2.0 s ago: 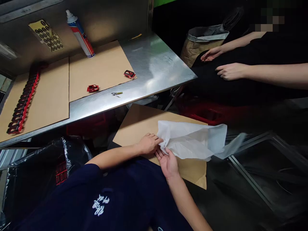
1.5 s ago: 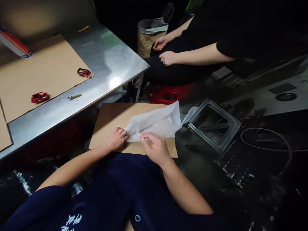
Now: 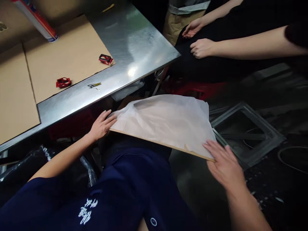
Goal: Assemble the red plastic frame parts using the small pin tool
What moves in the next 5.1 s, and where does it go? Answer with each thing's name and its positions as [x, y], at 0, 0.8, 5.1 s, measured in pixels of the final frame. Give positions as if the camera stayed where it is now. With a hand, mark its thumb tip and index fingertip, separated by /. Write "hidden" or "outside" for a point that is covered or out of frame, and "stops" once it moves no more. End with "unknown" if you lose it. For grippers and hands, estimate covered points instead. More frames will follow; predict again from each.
white foam wrapping sheet: [164, 122] [202, 151] outside
brown cardboard sheet with printed characters: [159, 132] [202, 154] [56, 213]
left hand: [111, 126]/[117, 119] [156, 122]/[166, 124] outside
right hand: [211, 158]/[204, 144] [220, 217]/[218, 202] [35, 179]/[24, 181]

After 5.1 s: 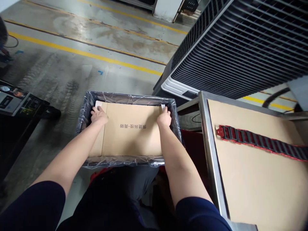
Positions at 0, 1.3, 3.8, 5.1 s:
white foam wrapping sheet: [98, 104] [104, 109] hidden [128, 180]
brown cardboard sheet with printed characters: [129, 130] [126, 132] [137, 129] [137, 129]
left hand: [110, 117]/[99, 107] [112, 121]/[101, 114] [175, 170]/[171, 167] outside
right hand: [162, 116]/[166, 108] [151, 125]/[155, 117] outside outside

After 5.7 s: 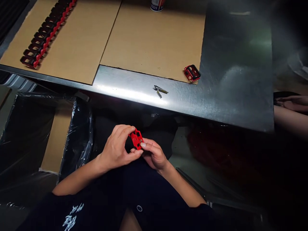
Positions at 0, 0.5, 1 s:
red and black plastic frame part: [137, 139] [68, 71] [77, 56]
left hand: [139, 147]/[136, 130] [63, 64]/[71, 78] [76, 46]/[69, 58]
right hand: [140, 144]/[134, 145] [138, 136]/[135, 134] [144, 135]/[143, 133]

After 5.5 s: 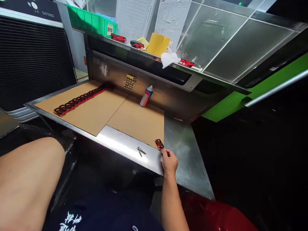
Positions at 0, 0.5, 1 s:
row of red and black frame parts: [82, 99] [82, 99] [87, 95]
right hand: [163, 148]/[162, 149] [162, 153]/[163, 154] [159, 158]/[159, 157]

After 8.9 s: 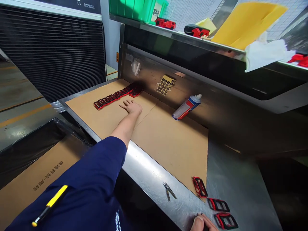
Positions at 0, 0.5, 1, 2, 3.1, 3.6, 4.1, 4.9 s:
red and black plastic frame part: [199, 187] [199, 187] [199, 187] [204, 183] hidden hidden [155, 142] [163, 143]
small metal pin tool: hidden hidden [201, 226] hidden hidden hidden hidden [197, 207]
left hand: [139, 104]/[132, 100] [139, 107]/[132, 101] [131, 110]/[127, 102] [127, 146]/[127, 140] [129, 150]/[129, 144] [128, 149]/[129, 145] [135, 146]/[137, 140] [169, 155]/[168, 139]

